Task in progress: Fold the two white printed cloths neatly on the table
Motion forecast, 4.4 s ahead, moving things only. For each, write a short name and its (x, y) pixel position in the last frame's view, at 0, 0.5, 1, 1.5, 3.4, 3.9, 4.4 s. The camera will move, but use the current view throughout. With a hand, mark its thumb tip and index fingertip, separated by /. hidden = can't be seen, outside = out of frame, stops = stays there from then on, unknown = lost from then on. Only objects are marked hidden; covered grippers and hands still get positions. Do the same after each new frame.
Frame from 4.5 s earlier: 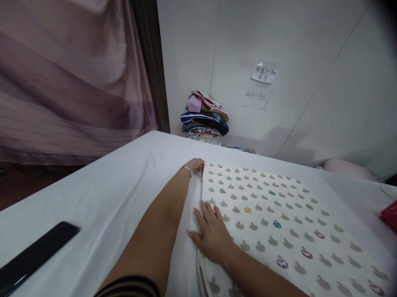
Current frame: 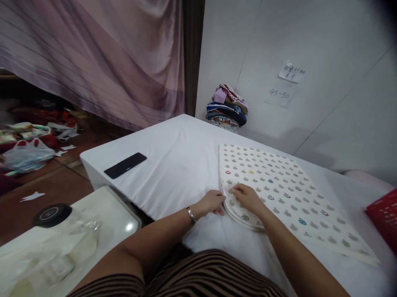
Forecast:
white cloth with mushroom print: (273, 187) (270, 186) (270, 185) (269, 184) (267, 182) stops
left hand: (228, 198)/(226, 202) (222, 180)/(222, 183) (221, 176)/(222, 180) (221, 176)/(221, 179) unknown
right hand: (232, 189)/(233, 192) (225, 185)/(227, 187) (223, 181)/(225, 184) (225, 175)/(222, 174) (222, 160)/(220, 153) (220, 161)/(217, 157) (219, 161)/(218, 157)

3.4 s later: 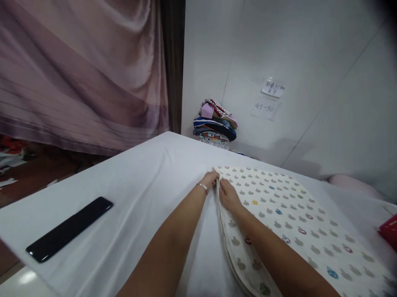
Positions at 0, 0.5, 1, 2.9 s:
white cloth with mushroom print: (281, 218) (280, 217) (279, 216) (270, 213)
right hand: (220, 190)/(217, 180) (217, 190)/(213, 185) (217, 191)/(214, 185) (214, 296)/(211, 266)

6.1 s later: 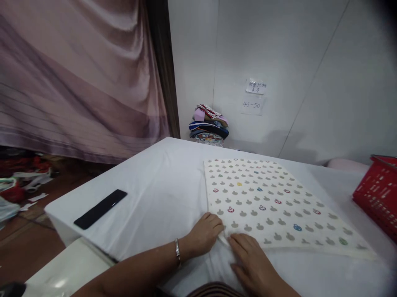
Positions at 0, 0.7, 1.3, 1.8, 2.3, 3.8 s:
white cloth with mushroom print: (259, 196) (259, 196) (256, 193) (250, 190) hidden (259, 195)
right hand: (238, 268)/(226, 238) (224, 244)/(218, 237) (221, 245)/(220, 240) (218, 242)/(223, 240) unknown

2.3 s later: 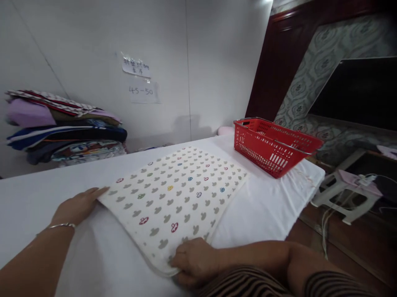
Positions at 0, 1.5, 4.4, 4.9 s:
white cloth with mushroom print: hidden (194, 192) (183, 197) (183, 197)

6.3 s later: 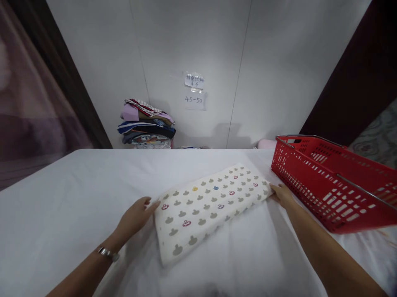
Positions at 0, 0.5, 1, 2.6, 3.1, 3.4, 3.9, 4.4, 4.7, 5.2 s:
white cloth with mushroom print: (212, 203) (209, 203) (205, 207) (240, 210) (231, 204) (197, 195) (190, 194) stops
left hand: (159, 202)/(152, 201) (169, 201)/(165, 204) (167, 216)/(158, 228) (204, 170)/(200, 166) (188, 174)/(185, 172) unknown
right hand: (269, 184)/(274, 181) (255, 171)/(262, 164) (233, 171)/(243, 166) unknown

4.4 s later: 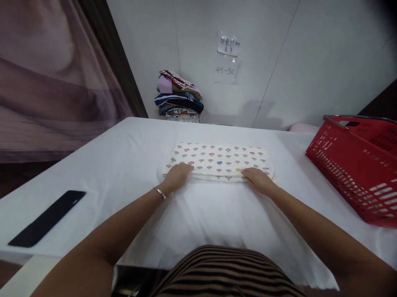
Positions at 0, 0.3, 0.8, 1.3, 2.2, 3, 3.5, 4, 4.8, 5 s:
left hand: (183, 175)/(194, 169) (177, 173)/(186, 168) (173, 166)/(180, 163) (176, 161)/(181, 160) (168, 175)/(180, 168) (167, 185)/(177, 177) (204, 185)/(208, 183) (204, 181)/(211, 178) (203, 187)/(211, 185) (201, 185)/(212, 183)
right hand: (248, 177)/(241, 175) (251, 179)/(242, 174) (265, 176)/(258, 169) (273, 172)/(264, 167) (275, 182)/(262, 174) (281, 194)/(267, 182) (237, 185)/(229, 183) (241, 183)/(231, 179) (241, 192)/(231, 186) (240, 190)/(230, 184)

